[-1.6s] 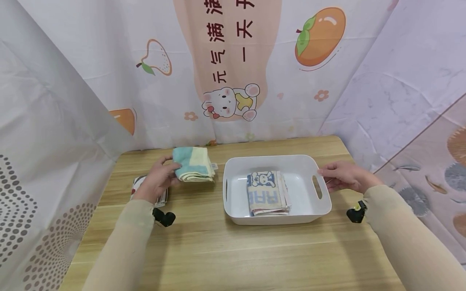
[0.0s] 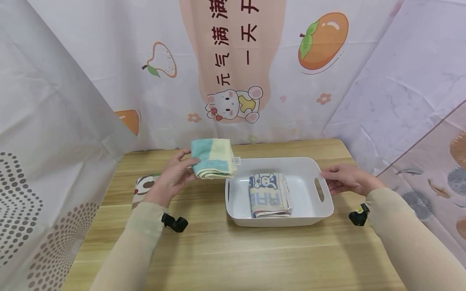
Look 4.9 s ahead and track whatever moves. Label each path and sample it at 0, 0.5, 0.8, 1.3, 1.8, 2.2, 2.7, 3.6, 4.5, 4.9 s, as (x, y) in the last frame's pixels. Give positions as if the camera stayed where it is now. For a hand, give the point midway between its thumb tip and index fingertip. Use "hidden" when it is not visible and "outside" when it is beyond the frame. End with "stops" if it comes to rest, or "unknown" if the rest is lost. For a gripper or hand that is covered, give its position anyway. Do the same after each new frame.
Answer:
folded teal and yellow towel: (213, 158) (217, 158) (219, 159) (221, 159) (228, 161) (234, 162) (240, 162) (248, 163) (256, 169) (258, 172)
left hand: (194, 154) (199, 155) (201, 155) (204, 156) (210, 157) (216, 157) (222, 157) (230, 158) (239, 163) (241, 165)
right hand: (320, 178) (321, 178) (322, 176) (322, 169) (319, 162) (311, 161) (304, 162) (294, 161) (284, 159) (282, 162)

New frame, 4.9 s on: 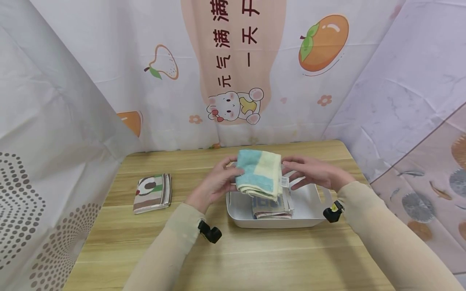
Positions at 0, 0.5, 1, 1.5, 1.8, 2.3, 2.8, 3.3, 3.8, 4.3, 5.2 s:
folded teal and yellow towel: (258, 173) (261, 175) (263, 176) (263, 177) (264, 177) (263, 177) (263, 178) (263, 180) (263, 181) (264, 182) (263, 179)
left hand: (242, 166) (245, 167) (247, 168) (247, 168) (248, 169) (247, 169) (246, 170) (248, 172) (249, 175) (249, 176) (248, 172)

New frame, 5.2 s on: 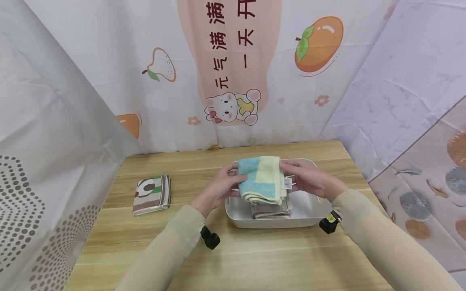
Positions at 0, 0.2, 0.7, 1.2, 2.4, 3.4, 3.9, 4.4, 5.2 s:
folded teal and yellow towel: (261, 179) (261, 179) (261, 180) (263, 182) (267, 188) (268, 190) stops
left hand: (246, 172) (246, 172) (246, 174) (246, 170) (252, 179) (251, 183) (250, 182) (252, 184) (253, 183)
right hand: (276, 167) (275, 170) (274, 172) (276, 173) (279, 180) (279, 183) (281, 185) stops

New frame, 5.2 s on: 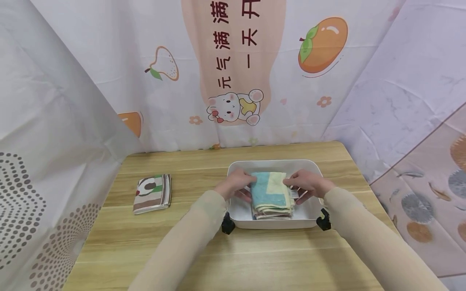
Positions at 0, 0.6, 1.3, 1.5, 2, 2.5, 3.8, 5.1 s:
left hand: (255, 183) (252, 180) (244, 177) (240, 177) (228, 176) (214, 176) (178, 178) (151, 176)
right hand: (286, 187) (288, 183) (295, 178) (299, 176) (305, 174) (311, 171) (323, 173) (322, 182)

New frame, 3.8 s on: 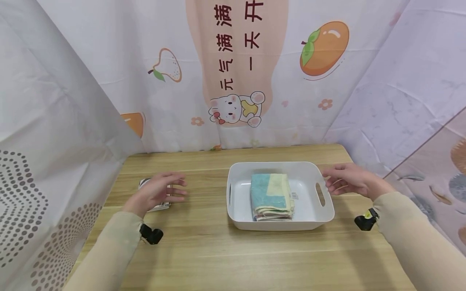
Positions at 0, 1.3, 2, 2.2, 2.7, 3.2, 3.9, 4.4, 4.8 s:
left hand: (179, 178) (153, 176) (139, 182) (136, 184) (129, 188) (125, 191) (130, 194) (134, 199) (133, 200)
right hand: (324, 175) (323, 184) stops

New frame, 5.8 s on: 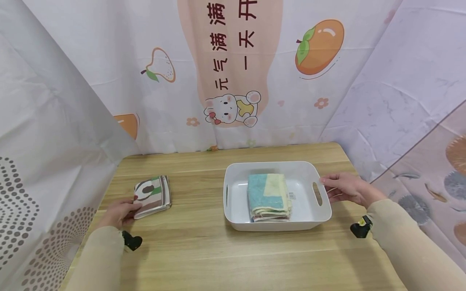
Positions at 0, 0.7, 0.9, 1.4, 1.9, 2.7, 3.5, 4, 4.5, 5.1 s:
folded brown, white and green patterned towel: (152, 196) (153, 197) (153, 197) (154, 195) (158, 193) (162, 186) (171, 171) (178, 166) (184, 164) (193, 162)
left hand: (132, 205) (136, 207) (135, 206) (135, 203) (140, 198) (143, 188) (151, 175) (158, 170) (165, 168) (173, 165)

